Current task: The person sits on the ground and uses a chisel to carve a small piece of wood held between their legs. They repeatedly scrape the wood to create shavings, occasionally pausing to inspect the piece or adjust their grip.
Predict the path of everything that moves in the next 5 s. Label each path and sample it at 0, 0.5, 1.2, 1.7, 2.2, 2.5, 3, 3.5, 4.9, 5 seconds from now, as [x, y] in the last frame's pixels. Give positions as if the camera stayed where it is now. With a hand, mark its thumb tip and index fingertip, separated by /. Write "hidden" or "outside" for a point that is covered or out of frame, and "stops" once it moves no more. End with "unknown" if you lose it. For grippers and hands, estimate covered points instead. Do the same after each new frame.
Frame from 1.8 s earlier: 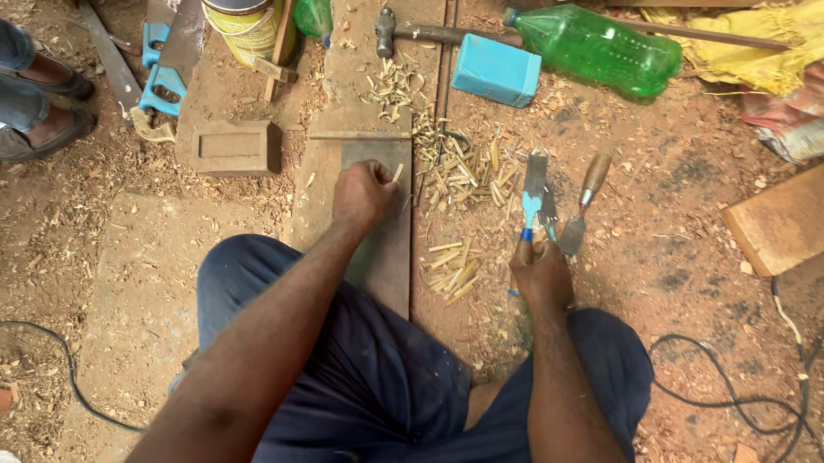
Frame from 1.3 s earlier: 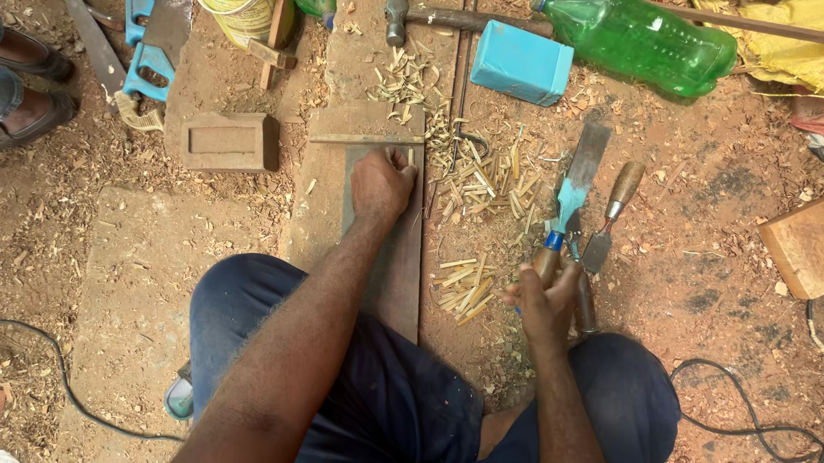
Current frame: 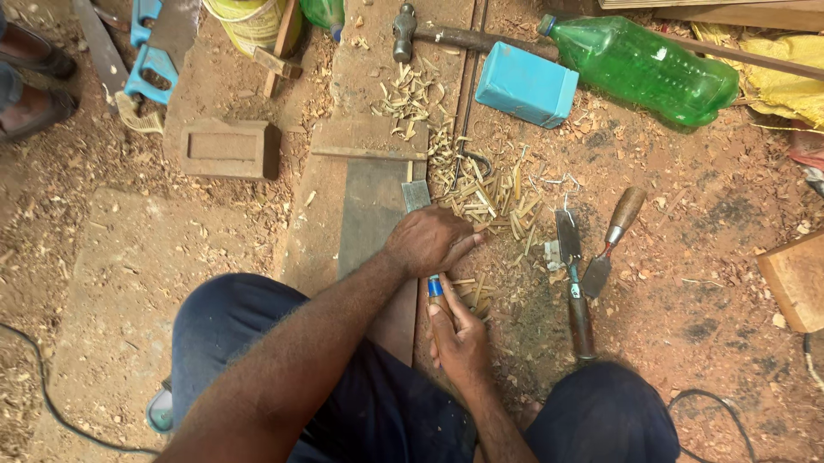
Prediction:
wide chisel with blue neck and wooden handle: [433, 273] [432, 263] [460, 270] [443, 297] [437, 270] [453, 258] [482, 263] [461, 275] [457, 260] [455, 259]
left hand: [481, 240]/[464, 243] [476, 209]/[465, 209] [415, 191]/[399, 198] [496, 261]/[472, 261] [495, 240]/[468, 239] [492, 202]/[484, 199] [425, 193]/[406, 200] [482, 228]/[467, 229] [417, 196]/[400, 200] [419, 199]/[399, 201]
right hand: [431, 311]/[438, 279] [423, 286]/[432, 254] [454, 303]/[464, 273] [438, 318]/[452, 287] [429, 296]/[441, 266] [450, 285]/[460, 255] [479, 302]/[494, 268] [459, 311]/[472, 281] [456, 293]/[468, 265] [454, 293]/[464, 266]

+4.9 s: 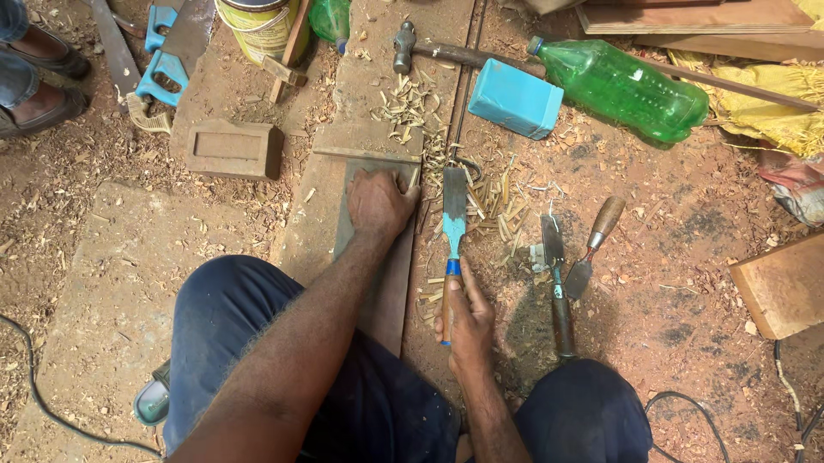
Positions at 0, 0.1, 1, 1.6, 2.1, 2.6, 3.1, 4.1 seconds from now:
wide chisel with blue neck and wooden handle: [453, 251] [448, 250] [418, 268] [416, 251] [535, 265] [601, 423] outside outside
small wooden peg: [413, 179] [413, 181] [415, 176] [415, 176] [424, 179] [452, 244] hidden hidden
left hand: [417, 192]/[400, 195] [419, 195]/[399, 196] [485, 229]/[469, 218] [490, 255]/[473, 246] [430, 188]/[411, 185] [438, 257]/[439, 257] [383, 376]/[363, 342] [386, 378]/[364, 365]
right hand: [452, 283]/[463, 259] [450, 284]/[459, 260] [441, 300]/[451, 272] [429, 297]/[439, 276] [493, 294]/[500, 278] [537, 286]/[546, 277] [502, 326]/[500, 332] [477, 276]/[488, 283]

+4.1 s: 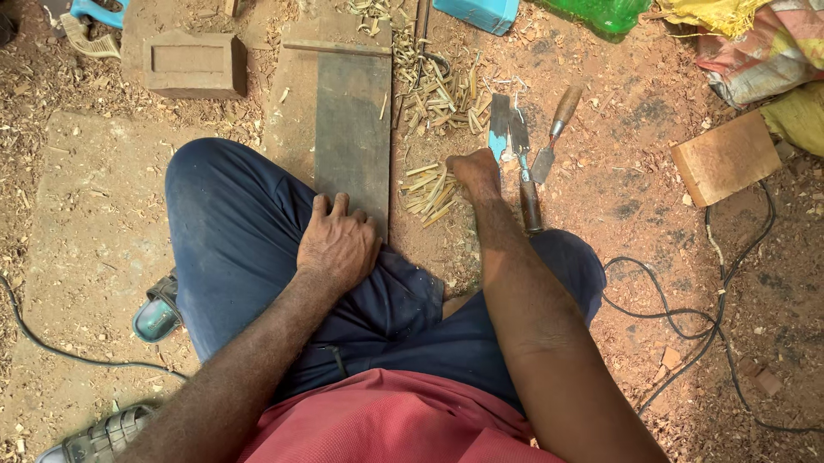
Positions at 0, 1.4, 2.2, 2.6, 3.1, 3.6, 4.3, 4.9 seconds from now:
left hand: [377, 238]/[355, 234] [360, 210]/[368, 204] [371, 227]/[359, 219] [384, 233]/[382, 217] [389, 246]/[380, 231] [375, 238]/[371, 216] [374, 254]/[370, 234] [392, 237]/[373, 229]
right hand: [448, 165]/[458, 174] [503, 171]/[427, 172] [508, 199]/[415, 164] [478, 253]/[422, 168] [407, 299]/[397, 183] [410, 297]/[407, 177] [378, 322]/[389, 190] [427, 295]/[434, 184]

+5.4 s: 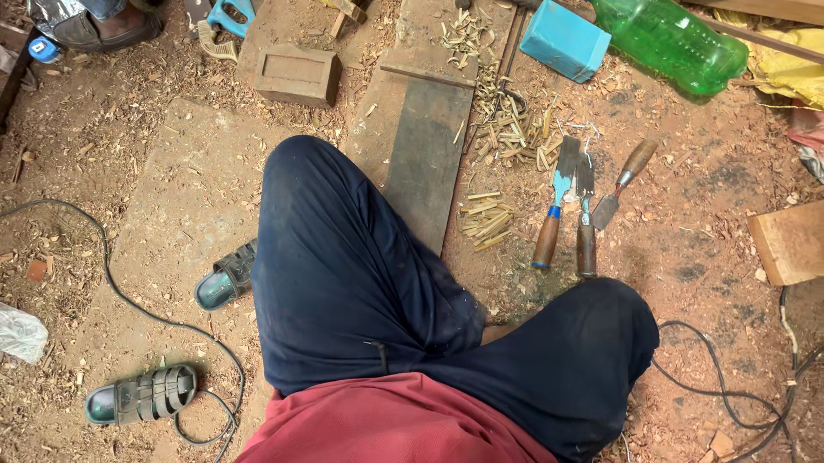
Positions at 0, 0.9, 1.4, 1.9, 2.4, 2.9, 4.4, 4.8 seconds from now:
small wooden peg: hidden hidden hidden hidden hidden [549, 125] hidden [547, 145]
left hand: [381, 230]/[365, 171] [291, 213]/[260, 130] [226, 190]/[173, 44] [152, 233]/outside [475, 243]/[470, 222] [501, 173]/[491, 134] [468, 228]/[459, 218] [416, 166]/[437, 167]
right hand: [628, 274]/[671, 237] [528, 203]/[557, 198] [573, 161]/[591, 148] outside [531, 131]/[534, 126] [550, 135]/[542, 133] [538, 146]/[537, 147] [543, 155]/[546, 155]

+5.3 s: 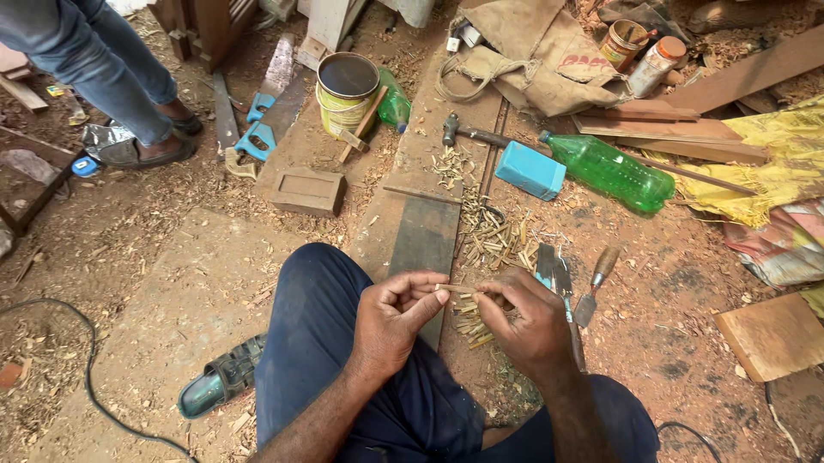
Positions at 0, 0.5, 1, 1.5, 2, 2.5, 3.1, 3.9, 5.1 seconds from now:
wide chisel with blue neck and wooden handle: [545, 275] [545, 275] [545, 275] [515, 289] [520, 289] [470, 262] [455, 278] [463, 269] [530, 297]
small wooden peg: [457, 288] [436, 284] [453, 309] [412, 252] [431, 211] [435, 206] [435, 206] hidden hidden
left hand: [442, 296]/[443, 275] [415, 287]/[418, 274] [431, 322]/[438, 305] [405, 266]/[402, 265] [432, 224]/[425, 220] [505, 267]/[492, 257] [499, 275]/[485, 275] [450, 225]/[450, 226] [456, 278]/[447, 276]
right hand: [478, 298]/[481, 287] [458, 299]/[456, 285] [466, 313]/[463, 305] [505, 309]/[520, 299] [509, 328]/[526, 332] [467, 311]/[483, 288] [450, 319]/[463, 306] [463, 310]/[477, 288] [524, 321]/[531, 322]

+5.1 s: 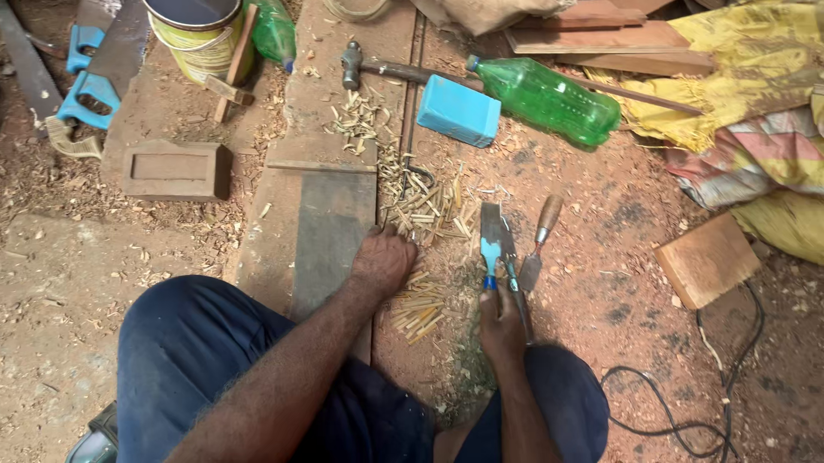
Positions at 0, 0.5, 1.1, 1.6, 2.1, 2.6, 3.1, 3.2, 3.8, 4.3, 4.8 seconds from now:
wide chisel with blue neck and wooden handle: [491, 270] [489, 273] [493, 260] [493, 260] [493, 260] [493, 260] [493, 260] [493, 260] [494, 281] [481, 275] [411, 245]
small wooden peg: hidden hidden [420, 222] [427, 249] [410, 253] [395, 257] [323, 218] [356, 212] [367, 185] [352, 175] [367, 182]
left hand: [404, 262]/[394, 260] [402, 270]/[398, 252] [354, 227]/[349, 226] [404, 254]/[418, 232] [402, 260]/[406, 242] [383, 264]/[380, 249] [334, 232]/[319, 235] [356, 224]/[346, 226] [367, 199]/[358, 202] [352, 188]/[343, 190] [469, 263]/[457, 258]
right hand: [486, 295]/[493, 289] [486, 290]/[499, 288] [436, 230]/[433, 224] [438, 262]/[440, 259] [425, 252]/[427, 251] [411, 252]/[418, 248] [620, 217]/[649, 208] [598, 239]/[615, 228] [484, 323]/[505, 315] [472, 312]/[493, 310] [421, 308]/[423, 290]

